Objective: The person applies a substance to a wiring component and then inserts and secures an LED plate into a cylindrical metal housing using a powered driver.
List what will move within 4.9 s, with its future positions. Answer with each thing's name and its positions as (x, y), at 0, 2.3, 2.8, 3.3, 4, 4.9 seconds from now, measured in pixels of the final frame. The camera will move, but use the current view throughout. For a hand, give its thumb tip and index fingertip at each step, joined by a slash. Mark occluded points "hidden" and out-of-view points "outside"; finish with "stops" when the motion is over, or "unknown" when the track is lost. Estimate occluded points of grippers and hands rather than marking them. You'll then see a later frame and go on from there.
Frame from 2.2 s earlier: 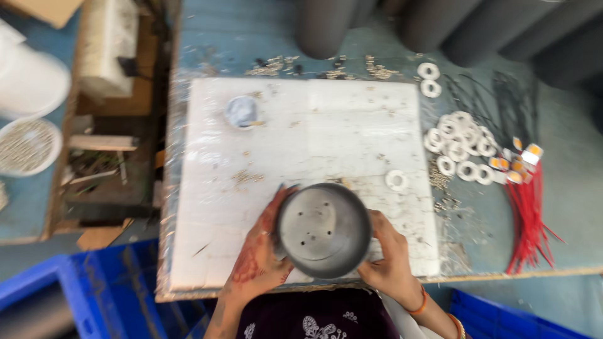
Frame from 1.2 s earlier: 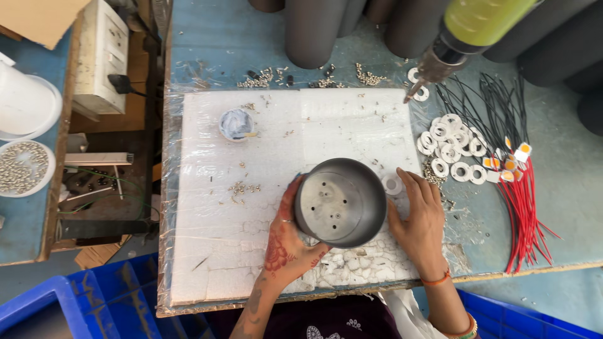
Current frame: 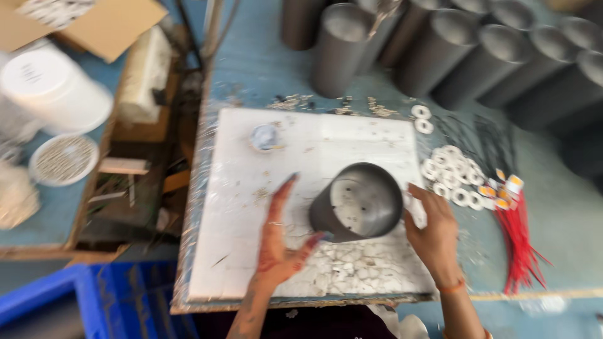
small paste applicator stick: (272, 148) (272, 148) (272, 148) (272, 148) (272, 148) (285, 138)

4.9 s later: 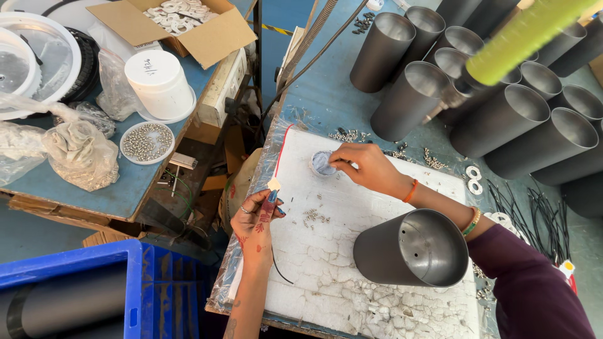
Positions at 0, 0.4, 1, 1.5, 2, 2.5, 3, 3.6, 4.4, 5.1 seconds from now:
LED plate with red and black wires: (274, 185) (273, 184) (272, 185) (272, 185) (272, 184) (272, 183) (272, 182) (272, 182) (272, 182) (291, 185)
left hand: (269, 199)/(271, 191) (269, 199)/(269, 191) (268, 199)/(269, 191) (270, 199)/(271, 191) (269, 199)/(270, 190) (269, 198)/(270, 189) (268, 197)/(269, 189) (269, 197)/(270, 189) (270, 197)/(270, 188) (285, 198)/(288, 191)
right hand: (334, 167)/(332, 163) (346, 178)/(338, 175) (363, 179)/(350, 176) (353, 168)/(337, 166) (351, 161)/(337, 163) (349, 161)/(339, 162) (354, 181)/(343, 178) (360, 165)/(344, 162) (344, 162)/(336, 165) (341, 160)/(334, 155)

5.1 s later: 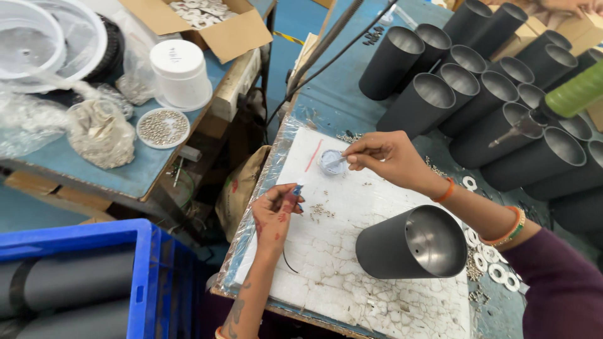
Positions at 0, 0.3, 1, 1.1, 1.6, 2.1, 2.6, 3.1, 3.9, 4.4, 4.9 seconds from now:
LED plate with red and black wires: (301, 182) (327, 181) (384, 203) (384, 203) (381, 204) (358, 195) (274, 188) (277, 187) (281, 189) (375, 209) (395, 221)
small paste applicator stick: (336, 161) (346, 172) (406, 211) (406, 213) (402, 216) (397, 215) (361, 158) (343, 163) (353, 162) (405, 216) (418, 231)
left hand: (295, 193)/(298, 187) (316, 197)/(322, 189) (365, 218)/(373, 210) (366, 220)/(374, 212) (363, 218)/(369, 211) (338, 213)/(344, 200) (274, 205)/(271, 193) (276, 203)/(274, 193) (280, 205)/(280, 194) (357, 226)/(365, 217) (378, 239)/(384, 229)
right hand: (353, 158)/(346, 153) (368, 173)/(362, 167) (423, 232)/(426, 225) (427, 237)/(425, 225) (433, 242)/(424, 231) (429, 235)/(421, 224) (376, 163)/(369, 159) (365, 168)/(349, 164) (367, 159)/(358, 154) (431, 223)/(428, 223) (445, 250)/(442, 240)

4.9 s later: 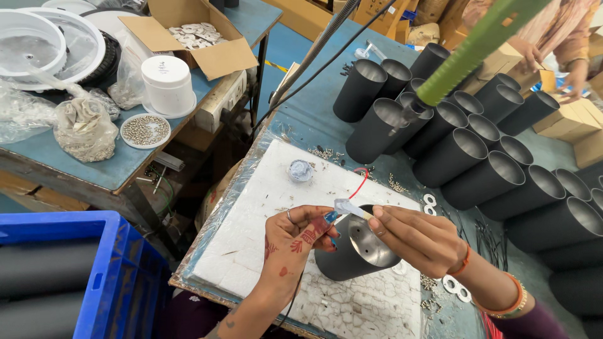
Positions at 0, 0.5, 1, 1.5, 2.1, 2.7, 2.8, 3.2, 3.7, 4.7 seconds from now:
LED plate with red and black wires: (342, 205) (327, 195) (238, 185) (253, 189) (320, 216) (361, 200) (370, 200) (389, 210) (422, 232) (387, 246)
small paste applicator stick: (357, 211) (356, 214) (316, 165) (308, 175) hidden hidden hidden hidden hidden hidden
left hand: (326, 219)/(334, 214) (308, 210)/(316, 202) (239, 201)/(238, 191) (248, 202)/(250, 194) (301, 227)/(306, 221) (295, 220)/(311, 200) (298, 221)/(313, 199) (323, 207)/(335, 197) (357, 216)/(380, 201) (347, 221)/(358, 209)
right hand: (379, 228)/(374, 217) (377, 224)/(371, 217) (332, 168)/(323, 165) (316, 178)/(313, 177) (361, 219)/(345, 199) (436, 208)/(425, 193) (444, 209)/(434, 194) (452, 229)/(443, 216) (450, 221)/(447, 214) (408, 240)/(407, 230)

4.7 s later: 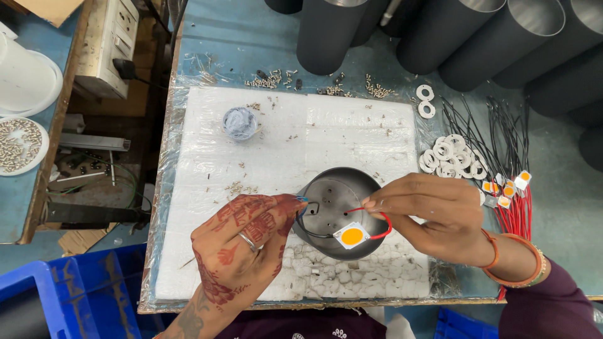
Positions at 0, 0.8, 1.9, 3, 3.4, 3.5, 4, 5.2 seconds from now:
black cylindrical metal housing: (339, 214) (339, 214) (339, 214) (339, 214) (333, 243) (331, 244) (334, 242) (337, 243)
LED plate with red and black wires: (351, 236) (356, 243) (356, 225) (345, 192) (336, 265) (330, 261) (330, 266) (339, 256)
left hand: (290, 216)/(296, 201) (286, 221)/(296, 205) (295, 220)/(301, 208) (289, 242)/(295, 227) (296, 273)/(299, 254) (296, 268)/(298, 247) (299, 268)/(301, 242) (294, 270)/(301, 258)
right hand: (383, 207)/(377, 203) (388, 210)/(381, 203) (382, 211)/(378, 205) (348, 204)/(346, 192) (356, 250)/(350, 242) (356, 257)/(350, 249) (358, 272)/(354, 260) (355, 265)/(351, 240)

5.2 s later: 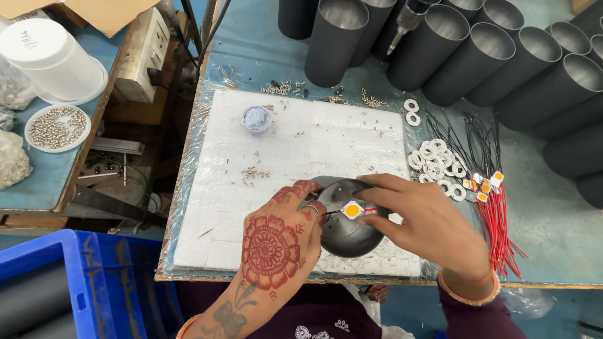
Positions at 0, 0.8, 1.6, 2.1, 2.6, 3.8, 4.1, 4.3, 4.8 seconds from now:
black cylindrical metal housing: (346, 217) (344, 217) (345, 216) (352, 204) (348, 219) (379, 264) (393, 248) (383, 239) (356, 222)
LED plate with red and black wires: (352, 210) (348, 213) (341, 212) (349, 193) (344, 222) (372, 276) (378, 267) (370, 270) (351, 213)
left hand: (315, 220)/(320, 212) (312, 227)/(318, 210) (327, 220)/(325, 202) (359, 244)/(324, 166) (357, 274)/(300, 187) (378, 329)/(331, 217) (378, 320)/(292, 231) (374, 306)/(286, 241) (367, 265)/(327, 189)
right hand: (366, 219)/(362, 199) (368, 220)/(366, 214) (365, 215)/(364, 209) (376, 205)/(379, 200) (396, 206)/(386, 186) (395, 235)/(391, 213) (385, 178)/(383, 157) (314, 176)/(305, 160) (342, 171)/(333, 165)

